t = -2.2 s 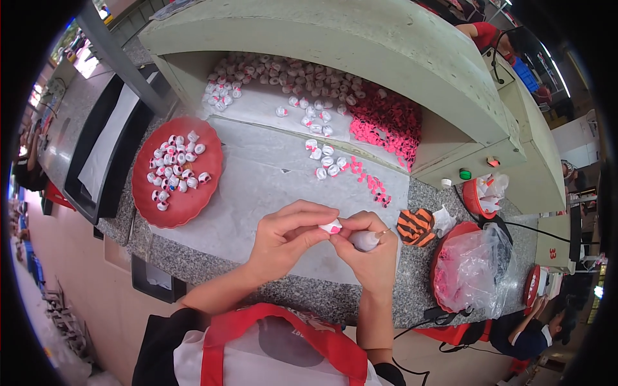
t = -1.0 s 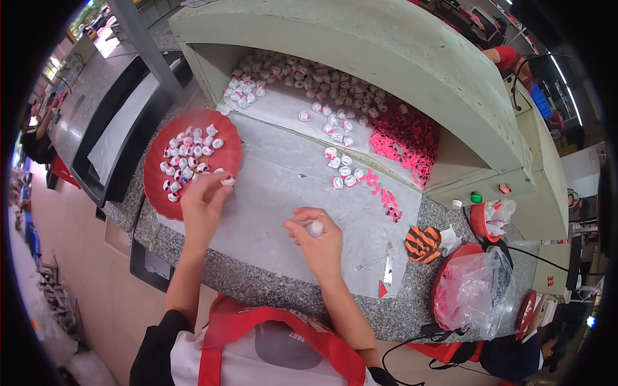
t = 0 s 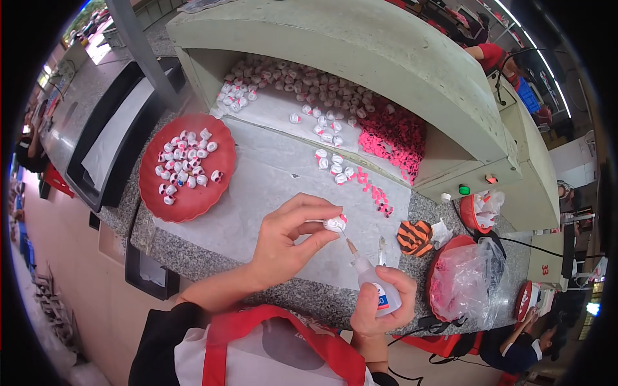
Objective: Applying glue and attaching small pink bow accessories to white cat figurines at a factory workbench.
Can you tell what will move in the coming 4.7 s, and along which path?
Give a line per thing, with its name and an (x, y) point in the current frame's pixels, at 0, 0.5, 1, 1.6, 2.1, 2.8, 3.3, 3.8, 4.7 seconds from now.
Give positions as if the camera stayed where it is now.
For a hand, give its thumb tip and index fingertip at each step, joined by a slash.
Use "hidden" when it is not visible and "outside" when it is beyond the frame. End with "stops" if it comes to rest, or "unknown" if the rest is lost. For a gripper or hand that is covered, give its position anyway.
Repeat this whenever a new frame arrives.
clear glue bottle: (378, 287) (369, 281) (369, 281) (375, 282) (395, 222) (392, 224) (378, 239) (372, 244) (365, 254)
white cat figurine: (335, 224) (335, 223) (333, 223) (331, 220) (340, 226) (331, 221) (344, 222) (340, 226) (326, 242)
small pink bow: hidden hidden hidden hidden hidden (377, 218) (343, 227) (343, 229) hidden
left hand: (332, 237)/(337, 211) (329, 234)/(333, 210) (327, 231)/(333, 207) (326, 235)/(329, 206) (336, 235)/(339, 213) (330, 230)/(331, 211) (335, 230)/(340, 210) (332, 229)/(342, 215) (318, 249)/(322, 230)
right hand: (365, 285)/(381, 269) (356, 274)/(374, 262) (356, 274)/(373, 262) (362, 276)/(378, 263) (387, 219)/(391, 214) (380, 222)/(382, 220) (348, 231)/(354, 226) (341, 235)/(348, 222) (334, 241)/(340, 232)

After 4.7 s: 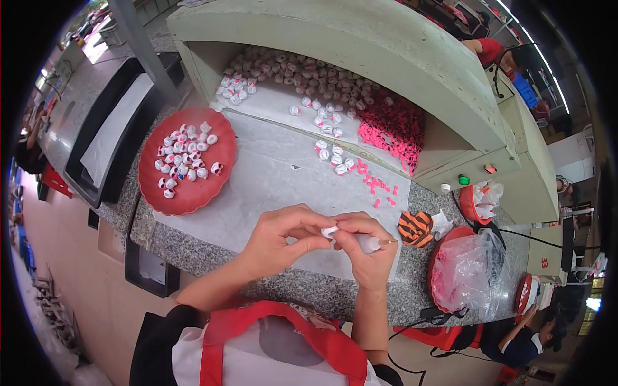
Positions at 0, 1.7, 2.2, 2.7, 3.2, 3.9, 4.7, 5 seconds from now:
clear glue bottle: (368, 243) (373, 270) (376, 271) (377, 270) (372, 262) (387, 236) (376, 239) (369, 242)
white cat figurine: (323, 154) hidden (335, 210) (333, 209) (335, 211) (339, 213) (347, 219) (344, 216)
small pink bow: hidden (382, 200) (382, 200) (382, 200) (382, 200) (356, 218) (350, 222) (344, 220)
right hand: (336, 231)/(343, 221) (361, 263)/(376, 251) (362, 262)/(378, 252) (363, 262)/(378, 250) (361, 257)/(372, 244) (367, 222)/(367, 219) (351, 229)/(357, 216) (348, 230)/(355, 216)

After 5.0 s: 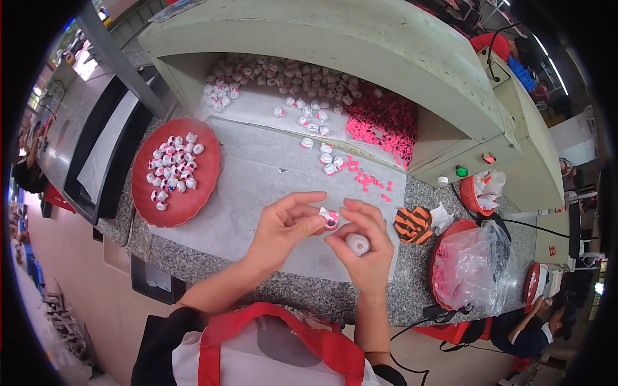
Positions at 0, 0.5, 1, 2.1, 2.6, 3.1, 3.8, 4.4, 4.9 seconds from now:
clear glue bottle: (358, 244) (338, 243) (333, 224) (368, 289) (374, 290) (419, 232) (406, 255) (369, 282) (366, 284)
white cat figurine: (329, 218) (302, 238) hidden hidden hidden hidden hidden hidden hidden
white cat figurine: (307, 144) (307, 144) (302, 142) (320, 227) (321, 224) (349, 232) (339, 225) (326, 221) (323, 219)
orange and black striped cloth: (412, 225) (412, 225) (412, 225) (412, 225) (412, 225) (412, 222) (426, 216) stops
left hand: (321, 222)/(326, 204) (294, 248)/(294, 230) (302, 147)/(299, 140) (319, 238)/(317, 212) (318, 236)/(319, 209) (341, 239)/(349, 217) (336, 240)/(338, 208) (324, 236)/(324, 208) (321, 234)/(326, 208)
right hand: (336, 232)/(341, 218) (306, 246)/(315, 232) (314, 226)/(325, 212) (350, 282)/(370, 267) (355, 286)/(372, 267) (410, 227)/(419, 227) (394, 251)/(413, 233) (354, 275)/(374, 262) (351, 275)/(368, 262)

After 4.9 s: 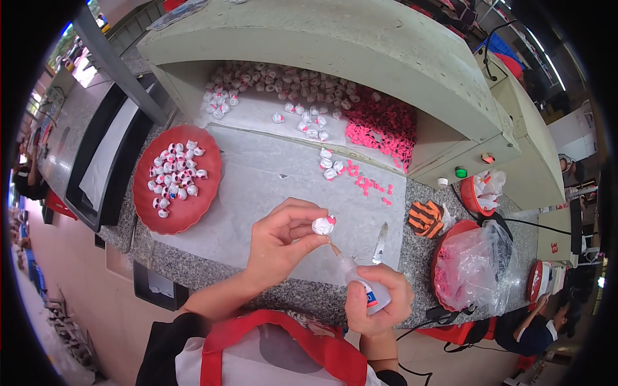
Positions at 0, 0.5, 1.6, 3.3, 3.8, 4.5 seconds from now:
clear glue bottle: (367, 288) (369, 287) (397, 211) (362, 243) (359, 270) (293, 230)
white cat figurine: (323, 225) (324, 223) (335, 231) (326, 225) (324, 247) (216, 195)
small pink bow: (386, 202) (386, 202) (385, 204) (329, 229) (326, 250) hidden
left hand: (322, 239)/(326, 213) (319, 238)/(321, 209) (331, 243)/(335, 220) (321, 231)/(326, 216) (312, 252)/(316, 233) (219, 205)/(214, 190)
right hand: (352, 280)/(368, 266) (355, 281)/(369, 269) (388, 209)/(393, 208) (334, 236)/(338, 226) (325, 256)/(337, 243) (268, 228)/(274, 219)

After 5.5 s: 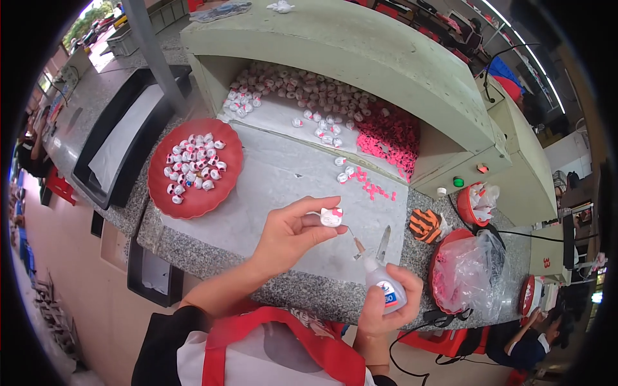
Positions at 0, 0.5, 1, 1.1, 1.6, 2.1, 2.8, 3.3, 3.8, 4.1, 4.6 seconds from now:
clear glue bottle: (384, 286) (369, 271) (366, 268) (369, 269) (371, 269) (376, 270) (378, 201) (376, 248) (376, 244) (371, 233) hidden
white cat figurine: (331, 217) (331, 212) (330, 211) (329, 211) (332, 211) (332, 212) (329, 213) (338, 225) (348, 222) (341, 213) (349, 232)
small pink bow: hidden hidden hidden hidden hidden hidden (370, 198) (338, 232) (350, 228) hidden hidden
left hand: (333, 233)/(337, 200) (330, 226)/(332, 197) (326, 225)/(331, 199) (324, 225)/(330, 199) (327, 227)/(329, 199) (328, 225)/(331, 197) (326, 226)/(330, 203) (329, 235)/(338, 210) (340, 231)/(350, 213) (334, 219)/(343, 206) (336, 233)/(343, 215)
right hand: (373, 288)/(391, 267) (356, 268)/(373, 251) (353, 265)/(366, 249) (356, 265)/(369, 250) (359, 266)/(374, 251) (362, 266)/(376, 251) (377, 203)/(382, 200) (347, 236)/(353, 231) (349, 233)/(357, 218) (346, 222)/(352, 213) (344, 235)/(355, 222)

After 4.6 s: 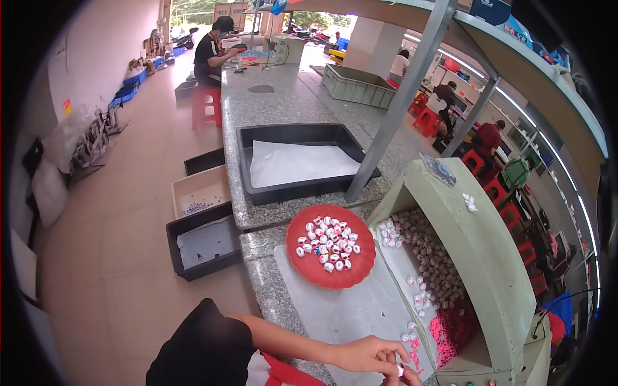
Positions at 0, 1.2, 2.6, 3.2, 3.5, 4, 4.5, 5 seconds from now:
clear glue bottle: hidden outside outside outside outside outside outside (401, 385)
white cat figurine: (410, 280) (401, 345) (395, 361) (396, 358) (392, 350) (389, 356) (390, 365) (395, 363)
small pink bow: hidden hidden hidden hidden hidden (404, 370) (388, 369) (394, 367)
left hand: (394, 365)/(405, 358) (399, 353)/(408, 344) (387, 365)/(403, 353) (388, 363)/(403, 351) (384, 356)/(398, 346) (379, 361)/(392, 350) (381, 368)/(399, 359) (390, 364)/(404, 360)
right hand: (390, 370)/(404, 367) (388, 383)/(411, 380) outside outside outside (404, 374)/(405, 372) (387, 372)/(394, 371) (388, 370)/(398, 365)

